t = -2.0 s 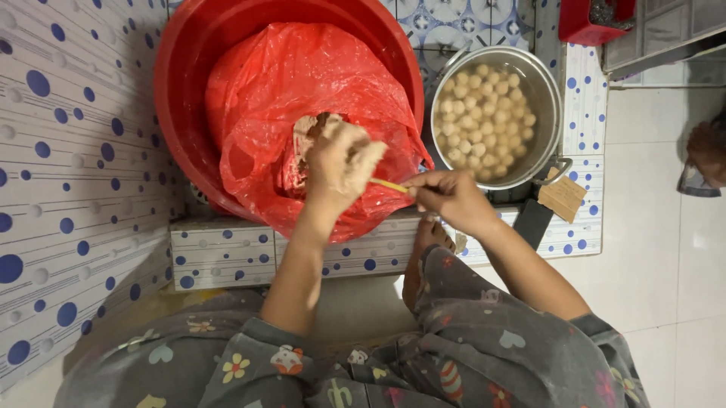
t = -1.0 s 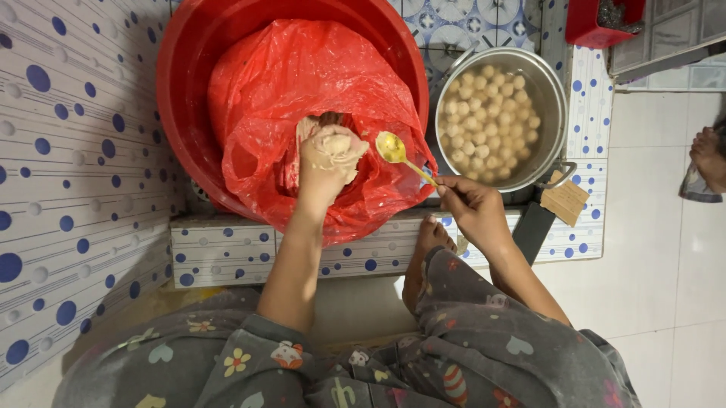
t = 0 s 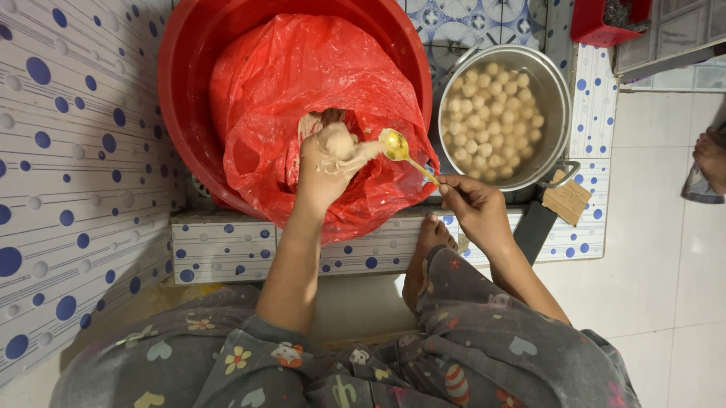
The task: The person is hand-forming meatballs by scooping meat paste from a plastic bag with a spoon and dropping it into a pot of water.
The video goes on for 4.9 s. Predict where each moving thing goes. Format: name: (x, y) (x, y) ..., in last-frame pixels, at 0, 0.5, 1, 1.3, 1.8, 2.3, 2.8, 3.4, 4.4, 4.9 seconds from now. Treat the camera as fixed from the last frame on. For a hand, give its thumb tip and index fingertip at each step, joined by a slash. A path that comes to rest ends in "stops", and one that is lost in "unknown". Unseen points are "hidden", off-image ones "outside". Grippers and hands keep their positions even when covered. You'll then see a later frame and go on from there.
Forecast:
gold spoon: (411, 160) (411, 161) (421, 148) (398, 141) (380, 162) (458, 124) (472, 104) (480, 102) (506, 114) (504, 116)
handful of meat paste: (338, 147) (338, 149) (339, 150) (346, 152) (345, 159) (334, 154) (333, 154) (333, 154) (316, 149) hidden
meatball: hidden hidden hidden (349, 148) (352, 154) (444, 105) hidden hidden hidden hidden
left hand: (372, 153)/(356, 144) (366, 148)/(356, 138) (348, 145)/(350, 148) (374, 154)/(362, 136) (366, 159)/(360, 156) (349, 159)/(344, 159) (349, 156)/(342, 158) (350, 155)/(342, 158) (337, 145)/(323, 148) (331, 157)/(329, 153)
right hand: (445, 189)/(436, 181) (444, 190)/(436, 182) (451, 182)/(444, 172) (437, 176)/(429, 165) (417, 190)/(404, 183) (474, 156)/(470, 159) (483, 133)/(482, 124) (490, 129)/(489, 119) (518, 141)/(514, 132) (520, 148)/(516, 139)

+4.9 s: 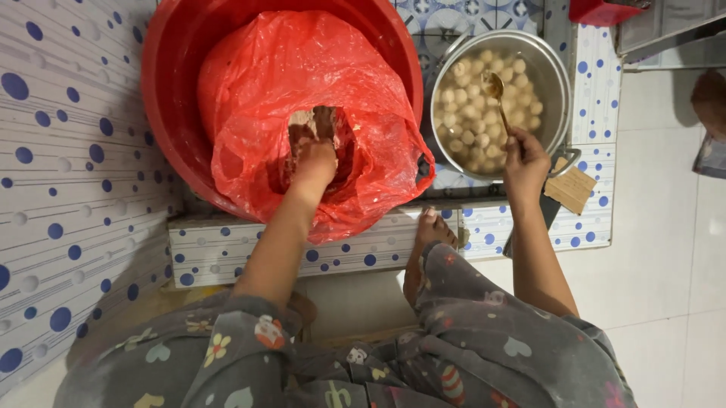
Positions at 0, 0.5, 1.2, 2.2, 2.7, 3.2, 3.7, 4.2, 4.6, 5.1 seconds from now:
gold spoon: (499, 104) (510, 104) (518, 107) (495, 127) (480, 130) (493, 128) (493, 128) (486, 128) stops
left hand: (325, 153)/(324, 149) (295, 158)/(278, 154) (289, 163)/(283, 147) (328, 101)/(330, 111) (322, 120)/(317, 101) (337, 132)/(326, 111) (336, 125)/(331, 111) (345, 132)/(331, 120) (350, 119)/(342, 112) (333, 116)/(326, 106)
right hand: (516, 137)/(512, 128) (520, 139)/(516, 130) (525, 145)/(523, 136) (508, 157)/(506, 150) (496, 156)/(491, 148) (509, 160)/(506, 147) (508, 160)/(504, 151) (503, 157)/(499, 148) stops

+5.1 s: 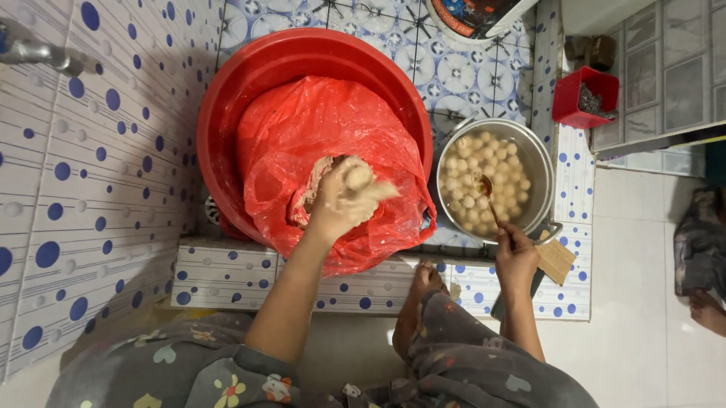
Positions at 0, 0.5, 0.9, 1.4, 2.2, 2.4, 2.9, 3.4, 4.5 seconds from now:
gold spoon: (490, 201) (485, 201) (482, 198) (460, 188) (404, 190) (394, 199) (446, 206) (522, 195) (510, 277)
handful of meat paste: (355, 187) (352, 191) (353, 190) (362, 196) (360, 203) (358, 205) (349, 195) (352, 200) (358, 185)
meatball: hidden hidden hidden (360, 184) (354, 189) (355, 187) (431, 184) hidden hidden
left hand: (368, 178)/(363, 169) (374, 187)/(361, 181) (370, 184)/(375, 177) (373, 199)/(365, 180) (386, 199)/(373, 200) (377, 194)/(370, 189) (363, 199)/(358, 198) (368, 196)/(359, 198) (378, 145)/(372, 130)
right hand: (505, 231)/(502, 223) (502, 231)/(499, 222) (498, 231)/(497, 223) (484, 223)/(480, 213) (449, 226)/(434, 216) (435, 233)/(422, 223) (474, 238)/(467, 232) (528, 221)/(528, 213) (578, 308)/(547, 288)

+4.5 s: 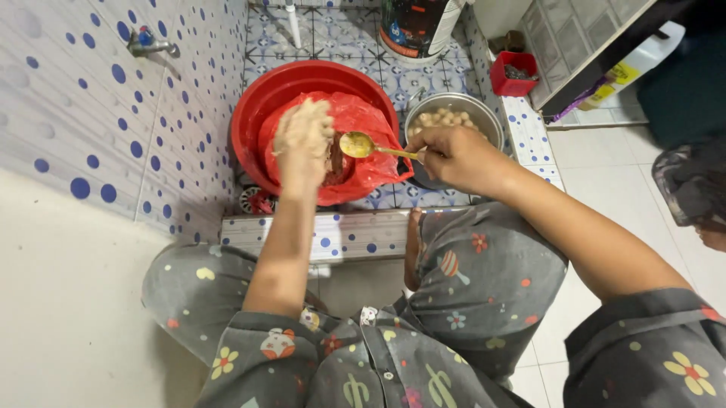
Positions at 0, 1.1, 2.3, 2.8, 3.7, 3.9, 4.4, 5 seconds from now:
gold spoon: (383, 150) (397, 166) (397, 170) (390, 175) (387, 178) (385, 177) (377, 165) (335, 158)
handful of meat paste: (306, 134) (317, 178) (327, 173) (327, 181) (329, 182) (328, 185) (327, 182) (327, 192)
left hand: (309, 106)/(306, 103) (336, 160)/(321, 169) (346, 160)/(341, 158) (337, 175)/(335, 176) (349, 179)/(344, 167) (351, 181)/(341, 179) (347, 167)/(340, 169) (347, 184)/(340, 185)
right hand: (425, 159)/(409, 155) (428, 186)/(419, 176) (413, 192)/(408, 186) (406, 195)/(402, 190) (405, 200)/(401, 194) (404, 200)/(400, 193) (397, 189)/(391, 180) (362, 175)/(352, 169)

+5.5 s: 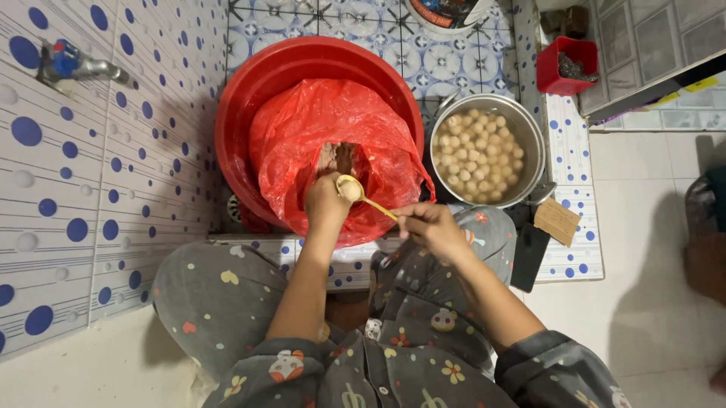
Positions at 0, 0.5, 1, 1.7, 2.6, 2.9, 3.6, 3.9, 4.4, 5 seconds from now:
gold spoon: (368, 201) (503, 168) (485, 160) (389, 208) (436, 166) stops
handful of meat paste: (336, 190) (336, 188) (339, 187) (358, 179) (338, 177) stops
left hand: (346, 193)/(345, 185) (349, 184)/(346, 185) (360, 179)/(350, 182) (388, 185)/(374, 171) (355, 174)/(354, 163) (371, 173)/(357, 164) (363, 168)/(354, 153) (356, 177)/(347, 171) (373, 172)/(359, 163) (356, 168)/(354, 172)
right hand: (406, 219)/(396, 213) (514, 188)/(512, 182) (496, 189)/(495, 182) (408, 220)/(401, 217) (445, 192)/(442, 186) stops

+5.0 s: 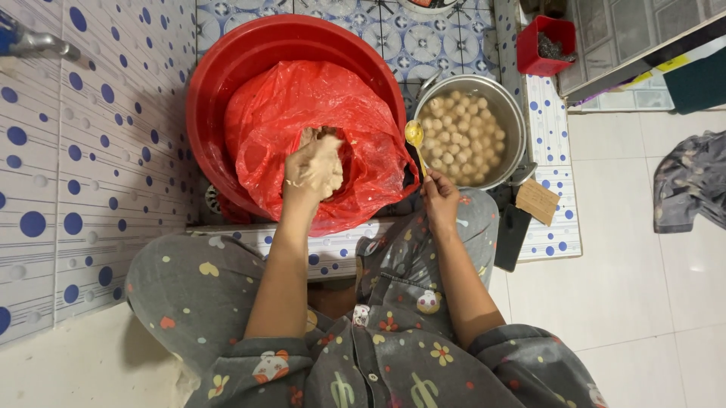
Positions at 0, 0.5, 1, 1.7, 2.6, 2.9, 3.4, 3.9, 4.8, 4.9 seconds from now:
gold spoon: (419, 150) (421, 149) (400, 144) (364, 175) (451, 149) (395, 188) (385, 207) (368, 240) (384, 233) (384, 234)
handful of meat paste: (320, 165) (322, 169) (328, 168) (331, 174) (327, 174) (340, 171) (350, 182) (323, 166) (332, 163) (332, 165)
meatball: hidden (319, 160) (329, 162) (344, 164) hidden hidden hidden hidden hidden hidden
left hand: (337, 152)/(335, 156) (352, 157)/(336, 165) (359, 163)/(347, 150) (346, 176)/(340, 170) (340, 172)/(334, 175) (362, 151)/(346, 156) (383, 177)/(371, 173) (332, 144)/(317, 154) (360, 159)/(347, 153) (349, 161)/(338, 154)
right hand: (428, 177)/(425, 170) (432, 177)/(429, 170) (429, 177)/(421, 166) (394, 200)/(383, 195) (463, 172)/(458, 164) (427, 208)/(419, 200) (408, 219)/(401, 217) (399, 262)/(392, 258) (407, 258)/(401, 253) (407, 259)/(400, 254)

